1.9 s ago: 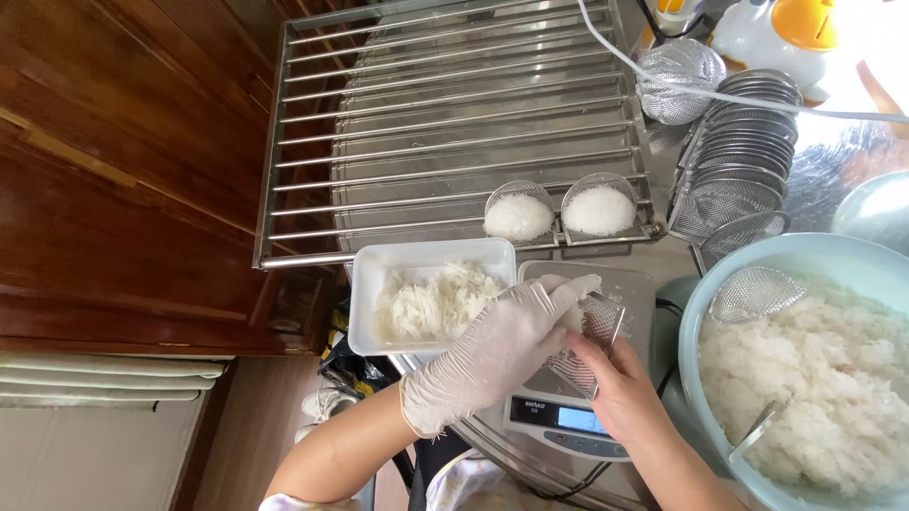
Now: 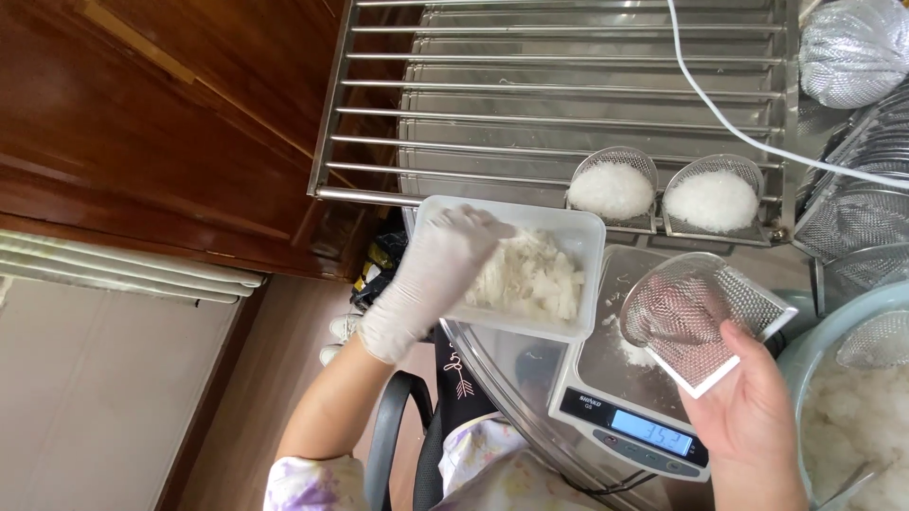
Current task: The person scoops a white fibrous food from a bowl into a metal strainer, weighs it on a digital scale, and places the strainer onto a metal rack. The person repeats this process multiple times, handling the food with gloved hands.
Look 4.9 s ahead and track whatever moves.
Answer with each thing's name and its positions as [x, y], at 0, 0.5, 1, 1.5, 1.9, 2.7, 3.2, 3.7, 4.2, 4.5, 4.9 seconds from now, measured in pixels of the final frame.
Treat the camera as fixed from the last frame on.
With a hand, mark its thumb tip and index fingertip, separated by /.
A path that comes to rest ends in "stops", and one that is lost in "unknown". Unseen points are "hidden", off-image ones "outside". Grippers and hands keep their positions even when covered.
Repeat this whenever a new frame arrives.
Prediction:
metal mesh strainer mold: [696, 321] [692, 323] [679, 319] [656, 314] [667, 341] [665, 343] [671, 348] stops
small tuft of white fibrous food: hidden [499, 276] [481, 271] [602, 321] [650, 320] [655, 344] [677, 345] [696, 336] [698, 340] [690, 344] [691, 348]
left hand: [459, 236]/[479, 229] [460, 274]/[492, 266] [475, 244]/[479, 247] [586, 303]/[611, 290] [652, 305]/[692, 284] [644, 296]/[662, 308] [644, 327]/[669, 318] [681, 370]/[695, 348] [669, 342]/[691, 354] [653, 341]/[701, 361] [647, 338]/[701, 343]
right hand: [726, 325]/[695, 283] [720, 327]/[692, 291] [708, 323]/[675, 283] [672, 310]/[642, 282] [660, 331]/[648, 292] [667, 330]/[656, 300] [690, 328]/[665, 304] [713, 331]/[672, 305] [690, 327]/[666, 315] [706, 332]/[670, 305] [693, 333]/[668, 308]

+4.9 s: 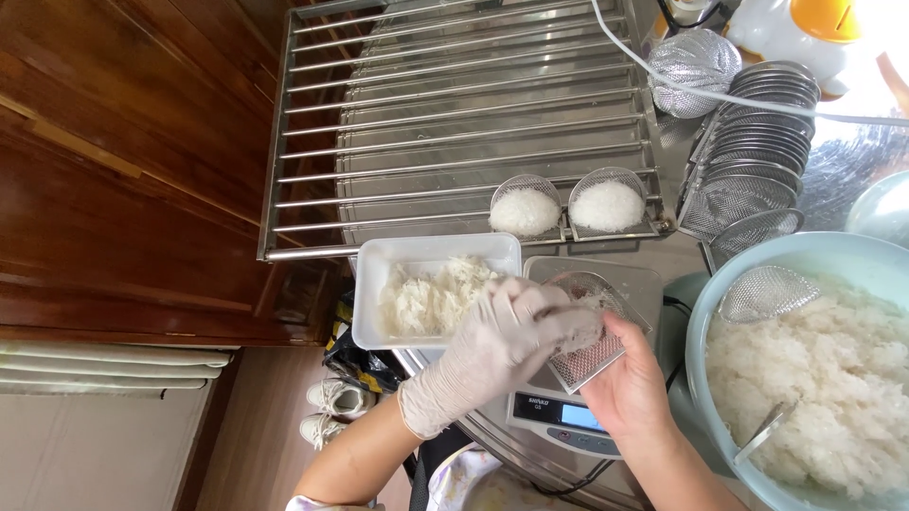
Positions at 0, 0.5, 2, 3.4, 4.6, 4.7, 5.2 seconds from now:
left hand: [555, 321]/[593, 314] [550, 314]/[584, 303] [539, 326]/[572, 320] [585, 347]/[590, 338] [565, 339]/[590, 326] [557, 351]/[587, 341] [528, 354]/[554, 345]
right hand: [601, 313]/[580, 297] [593, 316]/[581, 298] [614, 310]/[589, 291] [625, 310]/[598, 290] [605, 319]/[578, 302] [592, 325]/[575, 301] [588, 324]/[573, 300]

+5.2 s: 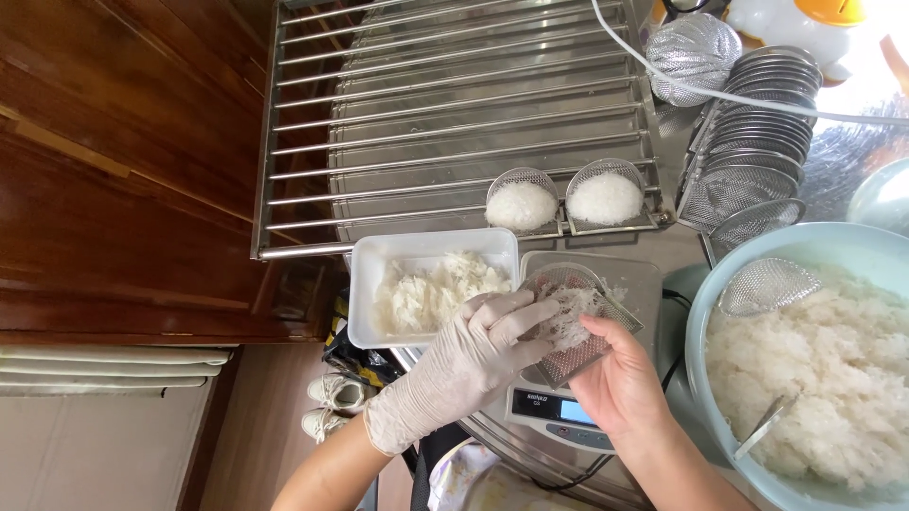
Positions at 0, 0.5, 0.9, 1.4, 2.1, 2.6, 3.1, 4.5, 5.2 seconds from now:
metal mesh strainer mold: [574, 324] [567, 325] [573, 326] [598, 319] [656, 322] [705, 338] [704, 353] [737, 365] [750, 359]
small tuft of white fibrous food: [571, 315] [567, 318] [570, 318] [598, 312] [662, 316] [707, 333] [703, 346] [738, 357] [752, 351]
large clump of white fibrous food: hidden hidden hidden hidden [577, 321] [587, 320] [597, 319] [589, 317] [599, 323]
left hand: [523, 350]/[550, 342] [516, 339]/[546, 323] [525, 338]/[554, 327] [490, 351]/[501, 345] [519, 356]/[503, 323] [635, 344]/[640, 294] [611, 371]/[629, 291] [559, 362]/[640, 342] [600, 362]/[620, 329]
right hand: [585, 319]/[569, 295] [604, 305]/[571, 285] [610, 304]/[575, 287] [642, 302]/[606, 279] [715, 314]/[678, 279] [770, 336]/[724, 299] [774, 337]/[705, 298] [807, 353]/[752, 306] [819, 347]/[761, 303]

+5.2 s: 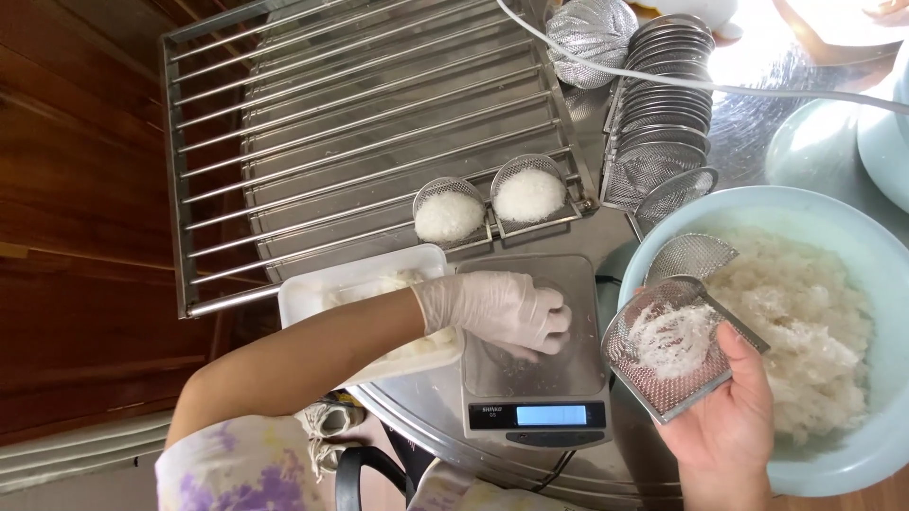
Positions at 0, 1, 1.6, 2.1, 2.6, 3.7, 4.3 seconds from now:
metal mesh strainer mold: [670, 346] [664, 348] [705, 341] [739, 355] [756, 336] [853, 312] [821, 312]
metal tweezers: [690, 415] [690, 415] [690, 415] [690, 415] [690, 415] [679, 415] [721, 301]
small tuft of white fibrous food: [672, 338] [665, 339] [706, 333] hidden hidden hidden hidden
large clump of white fibrous food: [540, 324] [535, 283] [527, 274] [745, 327] hidden [858, 304] [822, 304]
left hand: [544, 364]/[558, 328] [557, 284]/[547, 276] [552, 268]/[552, 281] [800, 320]/[739, 321] [814, 353]/[815, 284] [703, 379]/[699, 383] [736, 316]/[741, 297]
right hand: [728, 327]/[674, 287] [718, 336]/[677, 288] [764, 333]/[725, 285] [765, 327]/[718, 288] [824, 313]/[799, 286] outside/[873, 245] [873, 292]/[832, 256]

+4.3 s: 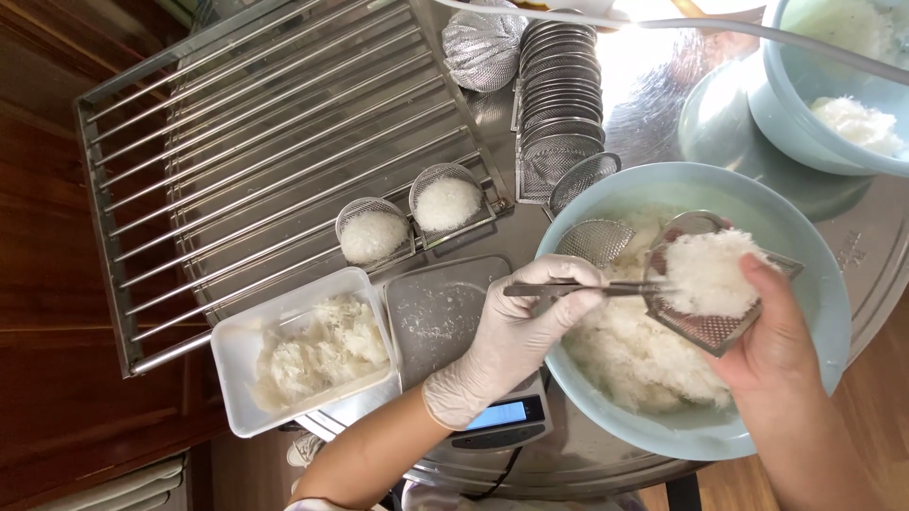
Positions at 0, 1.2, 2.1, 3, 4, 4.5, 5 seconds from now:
metal mesh strainer mold: [707, 281] [681, 289] [668, 296] [653, 311] [640, 313] [646, 310] [649, 306]
metal tweezers: [589, 290] [612, 305] [590, 284] [595, 272] [596, 267] [587, 287] [571, 297]
large clump of white fibrous food: [712, 273] [675, 279] [663, 291] [639, 309] [626, 316] [634, 306] [642, 295]
left hand: [598, 303]/[601, 284] [615, 327]/[629, 306] [593, 303]/[597, 282] [592, 286]/[598, 265] [598, 284]/[608, 265] [586, 306]/[591, 283] [578, 317]/[584, 296]
right hand: [741, 257]/[713, 226] [713, 253]/[681, 233] [704, 263]/[675, 243] [675, 280]/[634, 260] [659, 295]/[623, 280] [670, 291]/[634, 275] [667, 295]/[654, 276]

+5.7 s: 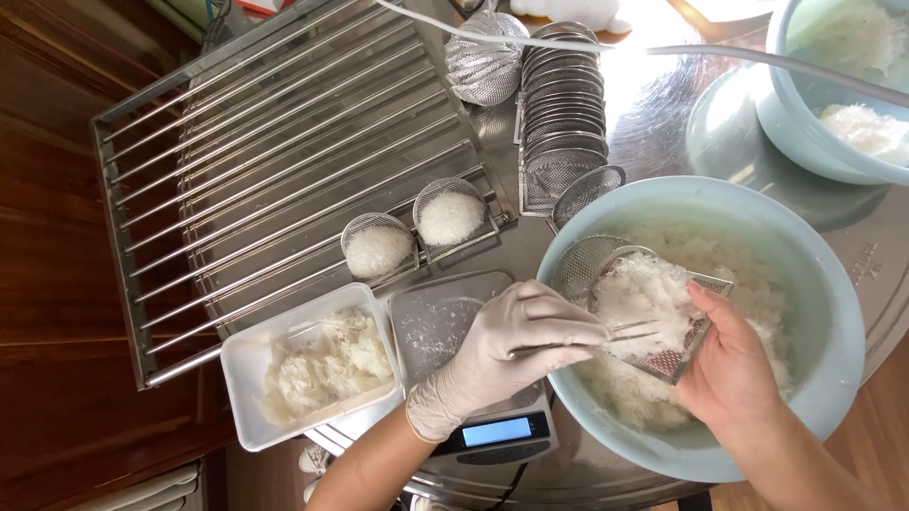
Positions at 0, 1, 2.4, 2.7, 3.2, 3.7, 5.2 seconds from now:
metal mesh strainer mold: [650, 312] [654, 308] [654, 309] [652, 311] [652, 311] [647, 320] [661, 350]
metal tweezers: [585, 341] [592, 347] [626, 331] [627, 336] [602, 333] [575, 314] [587, 339]
large clump of white fibrous food: [643, 301] [649, 297] [654, 298] [652, 296] [643, 302] [637, 313] [660, 350]
left hand: [595, 357]/[604, 339] [600, 364]/[612, 344] [636, 336]/[650, 313] [650, 340]/[660, 318] [610, 346]/[621, 326] [578, 328]/[582, 307] [593, 347]/[598, 332]
right hand: [691, 287]/[656, 259] [706, 279]/[657, 253] [723, 269]/[632, 250] [715, 270]/[624, 259] [688, 280]/[631, 262] [671, 293]/[641, 273] [750, 372]/[688, 303]

